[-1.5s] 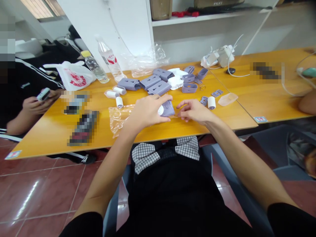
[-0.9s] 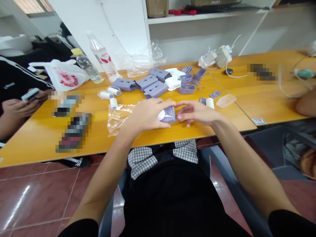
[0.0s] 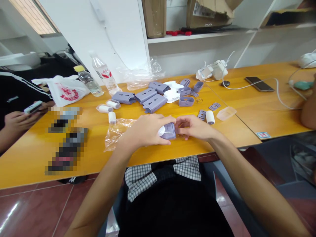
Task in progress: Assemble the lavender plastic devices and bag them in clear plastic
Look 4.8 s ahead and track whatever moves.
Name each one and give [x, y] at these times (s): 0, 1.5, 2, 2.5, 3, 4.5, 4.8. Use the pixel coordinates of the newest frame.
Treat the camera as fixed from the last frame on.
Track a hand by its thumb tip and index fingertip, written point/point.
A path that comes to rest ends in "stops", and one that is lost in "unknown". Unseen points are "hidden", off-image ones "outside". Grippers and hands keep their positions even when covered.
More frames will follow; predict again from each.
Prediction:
lavender device with white oval lid: [164, 131] [158, 123] [163, 126] [147, 124] [148, 127] [160, 122] [161, 122]
clear plastic bag: [124, 133] [157, 123] [151, 122] [156, 123] [157, 127] [167, 121] [166, 121]
left hand: [169, 142]/[174, 124] [166, 132]/[173, 112] [169, 134]/[176, 116] [172, 136]/[176, 122] [175, 131]/[165, 124] [162, 132]/[168, 108] [165, 132]/[170, 106]
right hand: [177, 135]/[175, 130] [177, 122]/[178, 111] [172, 126]/[178, 106] [176, 123]/[180, 104] [178, 122]/[182, 107] [183, 113]/[183, 106] [177, 112]/[177, 108]

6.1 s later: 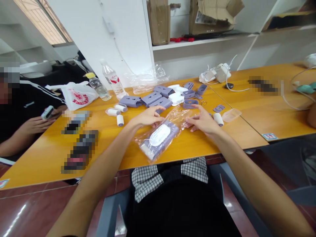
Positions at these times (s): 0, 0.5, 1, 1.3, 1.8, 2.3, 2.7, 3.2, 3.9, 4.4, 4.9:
lavender device with white oval lid: [160, 138] [167, 140] [181, 147] [179, 143] [179, 141] [181, 142] [181, 140] [180, 139] [179, 143] [182, 147] [179, 138]
clear plastic bag: [164, 134] [168, 135] [179, 140] [178, 138] [177, 136] [179, 138] [179, 138] [177, 137] [176, 142] [180, 146] [178, 134]
left hand: [166, 119]/[166, 110] [173, 117]/[173, 111] [171, 121]/[172, 117] [170, 115]/[167, 115] [169, 117]/[168, 110] [169, 116]/[166, 116] [169, 116]/[169, 119] [171, 122]/[171, 114] [180, 128]/[180, 118] [180, 136]/[181, 120] [186, 152]/[181, 126]
right hand: [183, 120]/[190, 105] [184, 117]/[191, 105] [186, 116]/[190, 110] [185, 118]/[188, 115] [184, 117]/[184, 116] [190, 117]/[190, 119] [190, 119]/[187, 121] [188, 122]/[185, 118] [182, 134]/[180, 117] [183, 145]/[184, 121] [179, 142]/[177, 122]

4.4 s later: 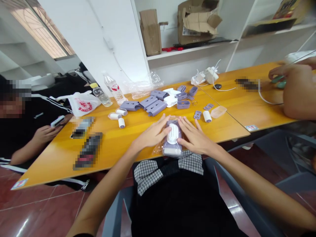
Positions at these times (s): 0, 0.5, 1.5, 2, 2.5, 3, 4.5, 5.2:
lavender device with white oval lid: [173, 138] [170, 132] [106, 111] [116, 110] [111, 113] [108, 117] stops
clear plastic bag: [171, 138] [169, 129] [106, 109] [116, 109] [111, 111] [108, 118] stops
small white roller: [121, 122] [121, 122] [121, 122] [121, 122] [121, 122] hidden [128, 121] [135, 125]
lavender slotted plastic housing: [156, 108] [156, 108] [156, 108] [156, 108] [156, 108] [156, 108] [156, 108] [160, 120]
left hand: [172, 130]/[173, 117] [178, 144]/[173, 123] [112, 118]/[106, 111] [126, 115]/[119, 108] [120, 116]/[113, 111] [143, 119]/[142, 114] [135, 128]/[135, 125] [140, 129]/[138, 123]
right hand: [176, 139]/[176, 118] [173, 137]/[171, 120] [178, 135]/[173, 129] [177, 137]/[174, 133] [177, 137]/[174, 134] [178, 137]/[174, 135] [169, 135]/[167, 122] [163, 128]/[158, 118]

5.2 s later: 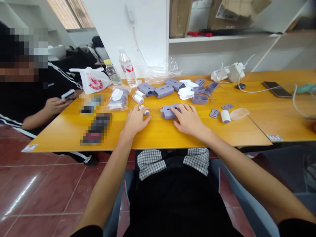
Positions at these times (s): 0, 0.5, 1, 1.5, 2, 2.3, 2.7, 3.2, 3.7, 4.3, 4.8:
small white roller: [146, 111] [153, 116] [150, 114] [156, 119] [156, 119] [156, 119] [156, 119] [157, 119] [158, 121] [164, 126] [164, 126]
lavender slotted plastic housing: [173, 111] [183, 115] [184, 114] [184, 115] [177, 112] [175, 111] [176, 111] [183, 119] [188, 119] [182, 123] [182, 123]
left hand: [150, 117]/[149, 111] [154, 118]/[156, 112] [151, 113]/[151, 108] [158, 125]/[159, 115] [159, 123]/[159, 115] [159, 124]/[159, 116] [158, 124]/[160, 115] [158, 124]/[159, 116] [159, 128]/[159, 117] [163, 134]/[165, 121] [163, 135]/[167, 120]
right hand: [176, 120]/[172, 109] [184, 126]/[181, 112] [187, 124]/[196, 103] [195, 128]/[199, 114] [181, 126]/[178, 115] [180, 117]/[180, 115] [171, 116]/[174, 112] [184, 127]/[190, 123] [190, 128]/[186, 116] [182, 132]/[180, 115] [182, 134]/[179, 117]

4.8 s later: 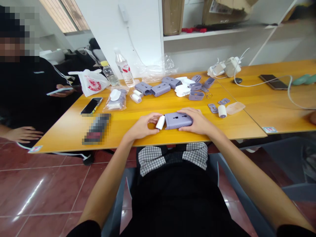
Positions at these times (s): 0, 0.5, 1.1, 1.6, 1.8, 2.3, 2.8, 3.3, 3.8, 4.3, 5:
small white roller: [160, 122] [161, 120] [162, 123] [163, 124] [163, 123] [164, 125] [164, 124] [165, 118] stops
left hand: [160, 131]/[163, 117] [160, 129]/[163, 116] [164, 131]/[163, 117] [167, 133]/[165, 124] [166, 131]/[165, 125] [166, 133]/[165, 125] [167, 133]/[165, 126] [166, 121]/[167, 115] [166, 120]/[167, 115] [167, 120]/[170, 113] [168, 122]/[169, 116]
right hand: [178, 130]/[176, 113] [179, 128]/[177, 112] [179, 131]/[178, 114] [180, 130]/[180, 114] [180, 131]/[179, 115] [180, 131]/[179, 115] [181, 130]/[180, 116] [183, 120]/[181, 115] stops

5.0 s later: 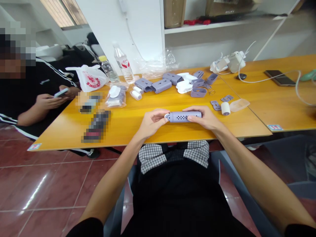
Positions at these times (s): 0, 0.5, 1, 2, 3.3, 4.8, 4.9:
small white roller: [167, 117] [167, 118] [166, 119] [168, 112] [161, 112] stops
lavender slotted plastic housing: [185, 117] [185, 117] [182, 117] [184, 113] [175, 111] stops
left hand: [170, 120]/[170, 113] [169, 122]/[170, 114] [173, 125]/[171, 114] [170, 124]/[171, 106] [159, 119]/[158, 111] [144, 99]/[136, 91] [143, 97]/[136, 88]
right hand: [185, 118]/[182, 114] [184, 120]/[182, 114] [182, 126]/[181, 113] [181, 123]/[181, 105] [188, 120]/[187, 115] [191, 119]/[192, 109] [191, 119]/[192, 109]

